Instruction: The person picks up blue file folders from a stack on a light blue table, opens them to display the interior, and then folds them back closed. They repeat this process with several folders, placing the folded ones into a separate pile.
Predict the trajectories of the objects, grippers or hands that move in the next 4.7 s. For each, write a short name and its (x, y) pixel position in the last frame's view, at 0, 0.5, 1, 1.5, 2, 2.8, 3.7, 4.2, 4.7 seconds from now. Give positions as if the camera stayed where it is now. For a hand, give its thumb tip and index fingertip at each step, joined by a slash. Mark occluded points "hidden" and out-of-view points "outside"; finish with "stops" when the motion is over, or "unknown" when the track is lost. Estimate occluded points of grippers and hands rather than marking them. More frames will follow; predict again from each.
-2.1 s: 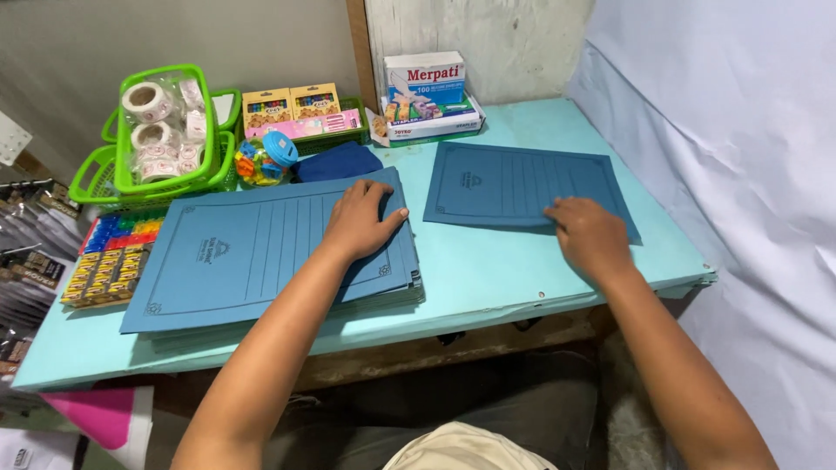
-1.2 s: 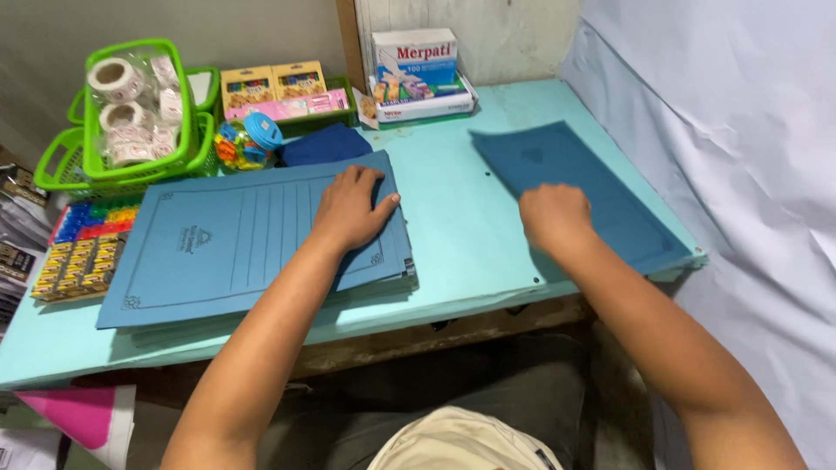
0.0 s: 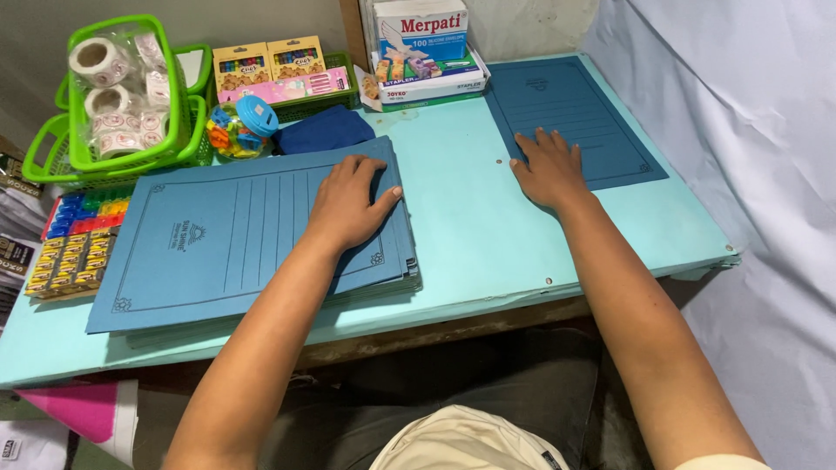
bunch of blue file folders: (251, 235) (251, 235) (245, 234) (243, 228) (239, 227) (232, 228) stops
left hand: (397, 192)/(381, 165) (396, 191)/(380, 163) (375, 180)/(365, 157) (317, 167)/(334, 127) (364, 160)/(324, 109) (337, 132)/(328, 116) (267, 94)/(266, 94) (297, 104)/(299, 100) (312, 101)/(307, 126)
right hand: (515, 162)/(520, 137) (517, 167)/(528, 139) (403, 129)/(406, 115) (382, 171)/(378, 163) (368, 211)/(358, 190) (380, 132)/(379, 130) (382, 169)/(379, 144) (375, 166)/(385, 141) (375, 152)/(369, 131)

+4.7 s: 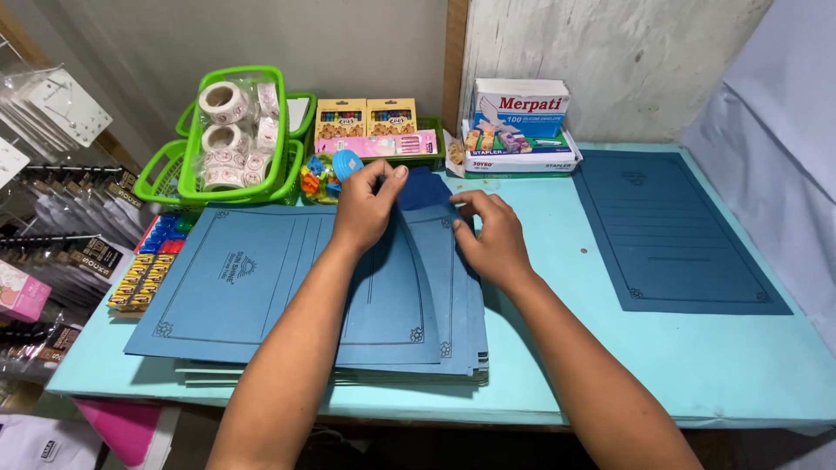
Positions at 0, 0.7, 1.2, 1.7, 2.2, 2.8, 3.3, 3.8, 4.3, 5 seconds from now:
left hand: (403, 170)/(392, 192) (374, 159)/(373, 189) (387, 166)/(383, 192) (405, 173)/(396, 173) (371, 159)/(369, 187) (401, 176)/(400, 188) (389, 167)/(401, 183) (416, 184)/(408, 195) (351, 152)/(379, 171) (405, 175)/(397, 196)
right hand: (455, 228)/(454, 207) (458, 232)/(462, 213) (455, 237)/(453, 207) (473, 200)/(466, 171) (459, 234)/(469, 217) (461, 224)/(467, 209) (458, 231)/(468, 212) (457, 221)/(456, 208) (465, 221)/(468, 200) (460, 209)/(457, 192)

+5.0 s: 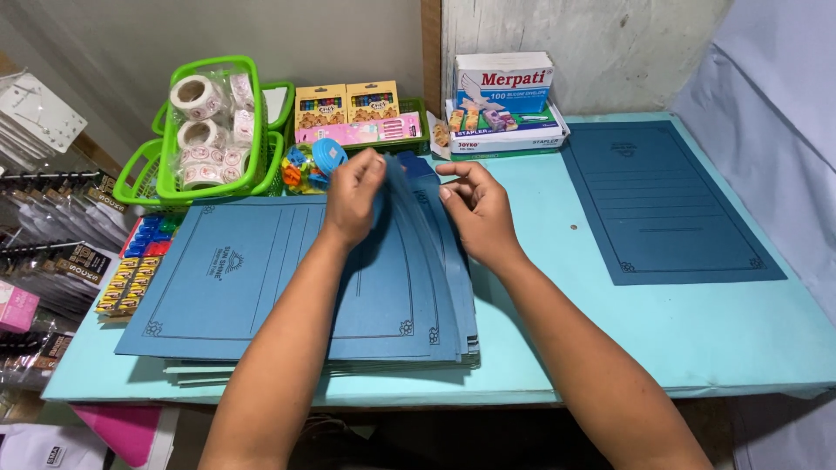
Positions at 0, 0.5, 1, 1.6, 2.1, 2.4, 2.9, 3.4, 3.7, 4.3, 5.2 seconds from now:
bunch of blue file folders: (290, 269) (286, 271) (367, 239) (385, 150) (390, 198) (436, 178) (696, 194) (683, 207) (684, 213) (667, 179) (656, 183)
left hand: (382, 160)/(377, 183) (391, 164)/(382, 168) (333, 116)/(292, 69) (180, 131)/(175, 112) (208, 186)/(198, 162) (281, 144)/(272, 145) (384, 186)/(377, 191) (401, 206)/(390, 208) (402, 207)/(390, 210) (402, 207)/(389, 210) (442, 212)/(433, 202)
right hand: (444, 192)/(439, 174) (422, 214)/(407, 189) (474, 217)/(478, 195) (543, 155)/(542, 115) (519, 222)/(531, 181) (558, 196)/(565, 178) (736, 247)/(762, 237) (703, 246)/outside (665, 320)/(704, 305) (656, 285)/(672, 265) (473, 196)/(475, 204)

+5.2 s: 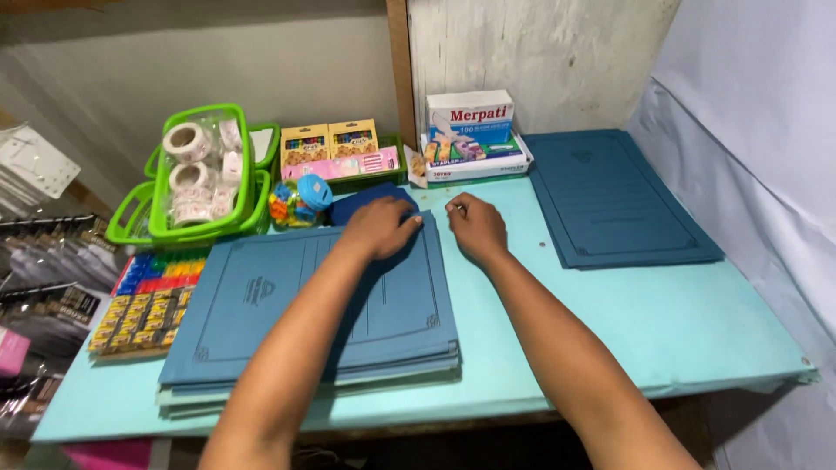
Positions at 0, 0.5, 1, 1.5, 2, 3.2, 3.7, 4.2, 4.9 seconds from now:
bunch of blue file folders: (311, 295) (307, 279) (303, 276) (306, 276) (314, 278) (301, 274) (299, 276) (294, 276) (302, 277)
left hand: (419, 222)/(410, 214) (401, 185)/(395, 185) (328, 151)/(345, 172) (354, 159)/(362, 187) (357, 163)/(364, 178) (344, 160)/(351, 184) (357, 165)/(357, 187) (358, 163)/(358, 188) (366, 170)/(374, 189)
right hand: (447, 207)/(450, 214) (450, 192)/(450, 193) (420, 213)/(419, 198) (420, 222)/(416, 200) (427, 204)/(420, 180) (420, 226)/(424, 212) (424, 226)/(431, 217) (419, 227)/(431, 217) (411, 203)/(409, 177)

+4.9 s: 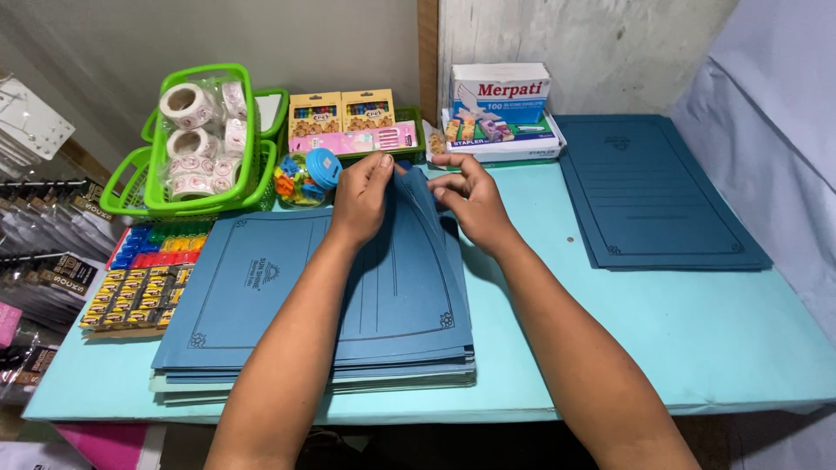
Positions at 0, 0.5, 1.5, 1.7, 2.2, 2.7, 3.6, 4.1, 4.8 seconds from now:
left hand: (389, 156)/(396, 177) (358, 147)/(369, 173) (353, 150)/(376, 164) (351, 152)/(374, 165) (342, 149)/(370, 161) (349, 150)/(373, 163) (361, 155)/(373, 178) (365, 155)/(375, 177) (386, 160)/(386, 180)
right hand: (435, 194)/(434, 165) (449, 194)/(446, 183) (445, 212)/(451, 205) (446, 215)/(455, 207) (446, 214)/(459, 205) (438, 188)/(445, 173) (455, 206)/(452, 202) (449, 210)/(448, 203) (439, 170)/(421, 157)

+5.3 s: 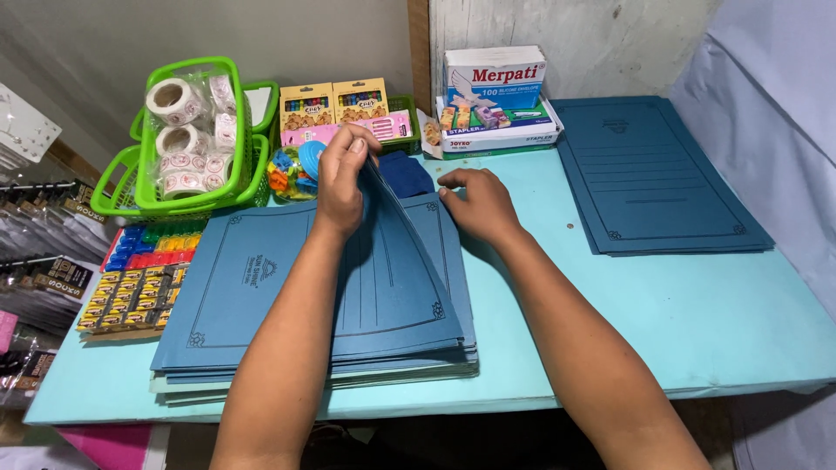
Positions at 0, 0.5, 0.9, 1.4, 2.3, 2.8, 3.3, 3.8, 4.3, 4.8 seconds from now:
bunch of blue file folders: (313, 274) (315, 274) (315, 272) (315, 272) (318, 272) (354, 234) (553, 86) (534, 94) (490, 167) (553, 123)
left hand: (361, 145)/(376, 150) (362, 142)/(371, 169) (364, 143)/(373, 167) (363, 143)/(375, 166) (313, 137)/(337, 159) (269, 45)/(294, 87) (339, 122)/(274, 107) (386, 166)/(387, 146) (371, 216)/(361, 190) (413, 146)/(405, 113)
right hand: (443, 190)/(441, 183) (440, 197)/(439, 189) (439, 193)/(438, 184) (437, 191)/(434, 184) (398, 209)/(394, 204) (388, 285)/(393, 251) (632, 128)/(626, 96) (651, 149)/(640, 114) (616, 179)/(624, 146) (669, 81)/outside

